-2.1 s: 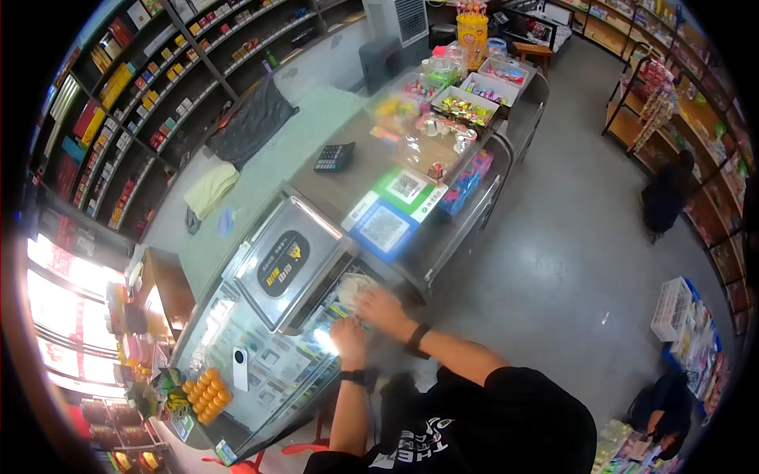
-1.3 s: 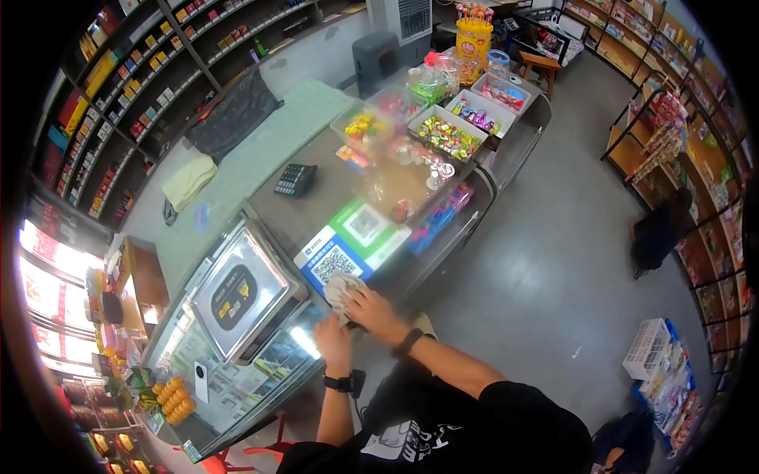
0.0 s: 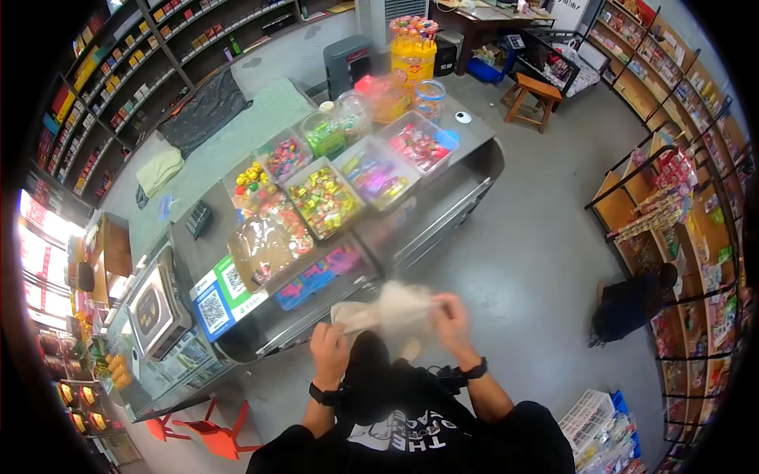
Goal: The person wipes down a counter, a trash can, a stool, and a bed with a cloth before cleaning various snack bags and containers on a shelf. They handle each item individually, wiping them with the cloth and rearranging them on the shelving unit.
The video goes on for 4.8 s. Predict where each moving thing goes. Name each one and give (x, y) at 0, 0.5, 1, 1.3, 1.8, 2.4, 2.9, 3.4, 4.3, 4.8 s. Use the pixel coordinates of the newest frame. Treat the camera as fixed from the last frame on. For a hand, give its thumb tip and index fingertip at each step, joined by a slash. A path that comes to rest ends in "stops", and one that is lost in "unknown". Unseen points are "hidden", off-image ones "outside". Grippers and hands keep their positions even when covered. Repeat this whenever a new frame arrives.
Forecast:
beige cleaning cloth: (389, 312) (521, 199) (486, 123) (465, 120) (458, 112) (455, 102) (489, 137) (501, 158) (483, 134) (483, 167)
left hand: (340, 335)/(342, 328) (449, 241)/(450, 238) (492, 141)/(482, 139) (496, 141)/(482, 134) (491, 128)/(486, 125) (495, 111)/(484, 102) (515, 144)/(513, 142) (517, 172)/(514, 169) (497, 157)/(493, 153) (485, 186)/(480, 180)
right hand: (431, 310)/(430, 302) (567, 169)/(567, 163) (499, 105)/(493, 103) (478, 126)/(467, 113) (475, 119)/(459, 108) (452, 120)/(444, 120) (486, 152)/(478, 151) (496, 180)/(489, 177) (491, 143)/(481, 136) (495, 170)/(487, 164)

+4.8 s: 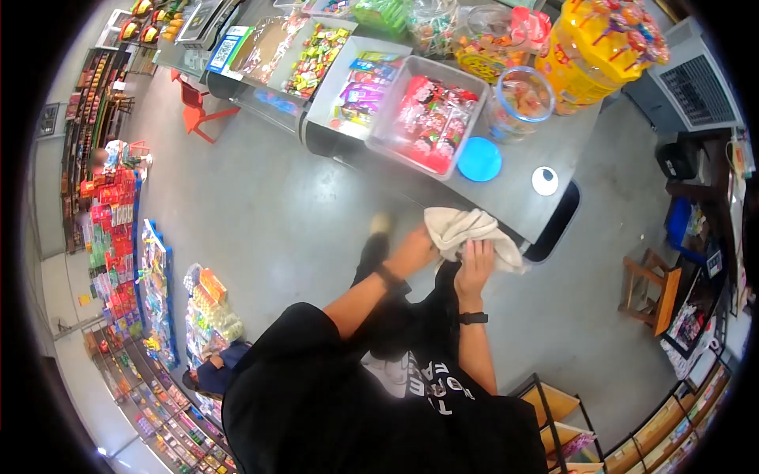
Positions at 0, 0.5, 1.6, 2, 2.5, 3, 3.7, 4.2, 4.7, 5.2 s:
beige cleaning cloth: (470, 233) (408, 198) (398, 232) (503, 349) (602, 394) (666, 387) (677, 373) (690, 353) (699, 357) (700, 339)
left hand: (440, 242)/(447, 231) (369, 193)/(373, 191) (369, 254)/(381, 253) (479, 358)/(476, 358) (615, 369)/(619, 361) (677, 363)/(684, 345) (688, 350)/(690, 344) (698, 333)/(697, 332) (706, 343)/(707, 340) (701, 338)/(702, 333)
right hand: (470, 252)/(471, 238) (397, 191)/(410, 179) (413, 231)/(408, 229) (508, 342)/(497, 328) (613, 405)/(612, 400) (655, 407)/(655, 408) (666, 393)/(667, 393) (682, 376)/(680, 377) (692, 375)/(689, 376) (698, 343)/(700, 341)

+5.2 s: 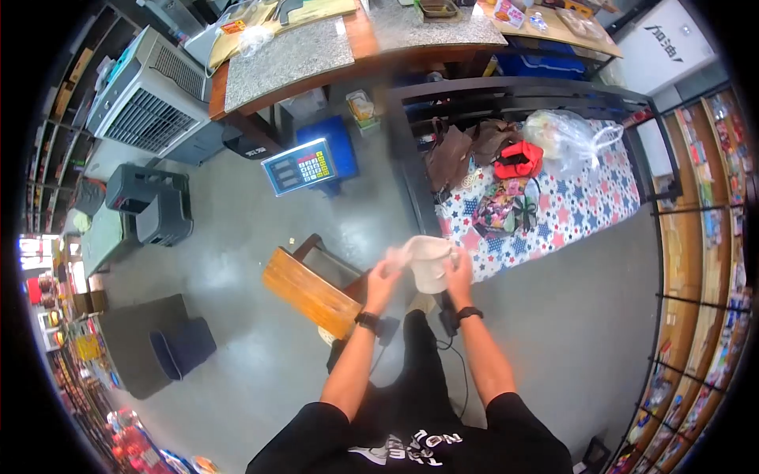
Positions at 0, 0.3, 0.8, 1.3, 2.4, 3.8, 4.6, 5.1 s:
beige cleaning cloth: (427, 261) (433, 269) (420, 242) (388, 137) (433, 281) (440, 308) (393, 372) (326, 328)
left hand: (399, 273)/(397, 260) (422, 301)/(419, 291) (395, 259)/(393, 254) (382, 161)/(380, 151) (415, 312)/(413, 315) (439, 342)/(434, 344) (365, 391)/(363, 393) (309, 339)/(310, 340)
right hand: (445, 261)/(458, 247) (438, 284)/(453, 258) (427, 258)/(446, 228) (399, 152)/(410, 123) (438, 293)/(451, 262) (446, 316)/(455, 286) (416, 362)/(416, 347) (346, 329)/(349, 319)

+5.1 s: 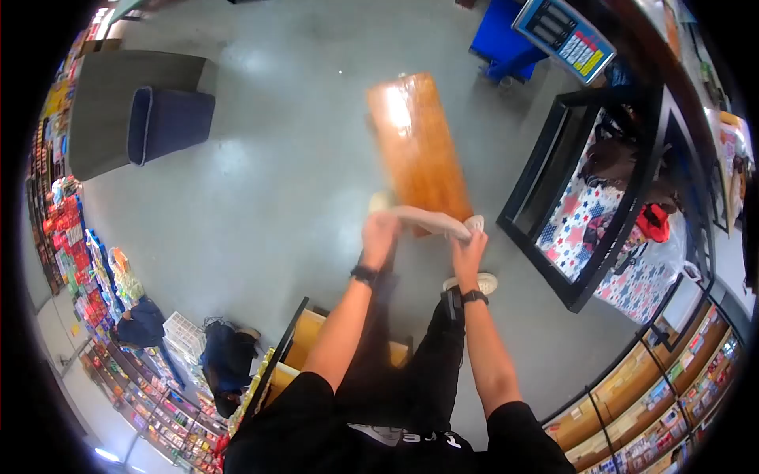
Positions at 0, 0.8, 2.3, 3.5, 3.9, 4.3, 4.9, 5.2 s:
beige cleaning cloth: (429, 220) (444, 233) outside outside outside outside outside outside
left hand: (393, 217)/(392, 219) (420, 235)/(413, 231) outside outside outside outside outside outside
right hand: (454, 239)/(467, 230) (463, 253)/(468, 245) outside outside outside outside outside outside

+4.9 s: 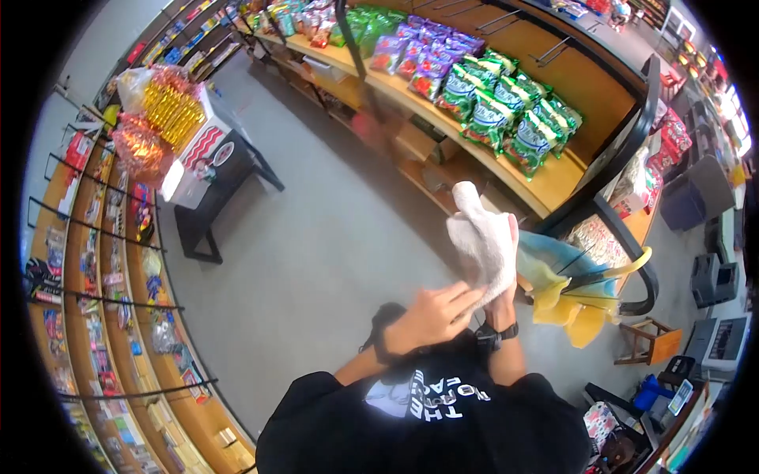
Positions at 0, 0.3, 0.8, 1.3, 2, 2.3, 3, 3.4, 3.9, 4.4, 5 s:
beige cleaning cloth: (482, 246) (511, 233) (504, 167) (498, 171) (487, 134) (458, 142) (491, 130) (476, 118) (521, 168) (536, 217) (529, 187)
green snack bag: (487, 122) (487, 122) (491, 124) (488, 128) (448, 154) (428, 167) (477, 107) (494, 113) stops
green snack bag: (530, 146) (530, 146) (530, 146) (530, 146) (530, 146) (530, 146) (530, 146) (530, 146) (530, 146) (530, 146) (521, 133)
left hand: (470, 312)/(484, 293) (463, 216)/(470, 211) (483, 125)/(470, 105) (486, 129)/(475, 109) (429, 167)/(440, 137) (408, 176)/(425, 149) (469, 113)/(470, 94) (490, 123)/(482, 94) (482, 113)/(469, 76) (525, 157)/(519, 131) (502, 149)/(509, 116)
right hand: (500, 246)/(509, 218) (547, 213)/(531, 196) (550, 155)/(527, 138) (545, 170)/(530, 149) (445, 144)/(513, 147) (445, 158)/(484, 155) (467, 142)/(520, 147) (481, 128)/(500, 119) (555, 176)/(570, 174) (559, 228)/(574, 231) (520, 174)/(559, 194)

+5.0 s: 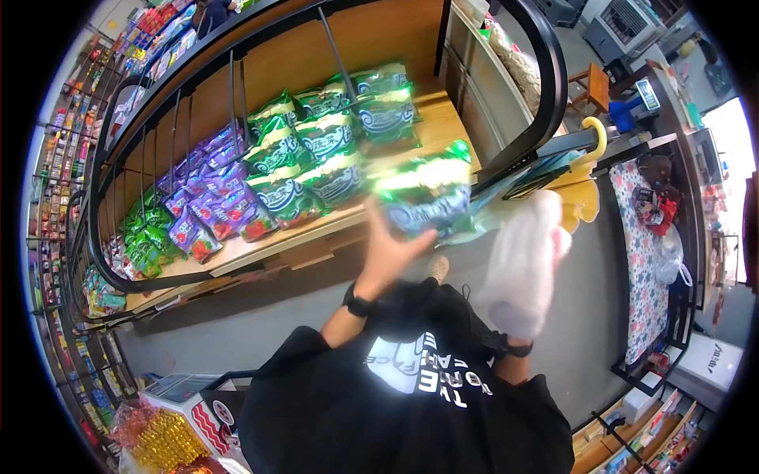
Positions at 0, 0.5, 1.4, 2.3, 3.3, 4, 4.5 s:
beige cleaning cloth: (523, 265) (497, 242) (496, 278) (511, 268) (408, 276) (214, 387) (182, 386)
green snack bag: (425, 196) (451, 244) (464, 236) (406, 160) (400, 150) stops
left hand: (432, 235)/(383, 185) (445, 283)/(442, 228) (447, 270)/(429, 204) (413, 180)/(383, 154) (415, 324)/(396, 306) (222, 412)/(214, 407) (172, 399)/(167, 397)
right hand: (506, 267)/(544, 230) (496, 220)/(527, 188) (488, 247)/(509, 210) (524, 259)/(527, 246) (402, 295)/(430, 232) (234, 389)/(220, 369) (189, 377)/(180, 354)

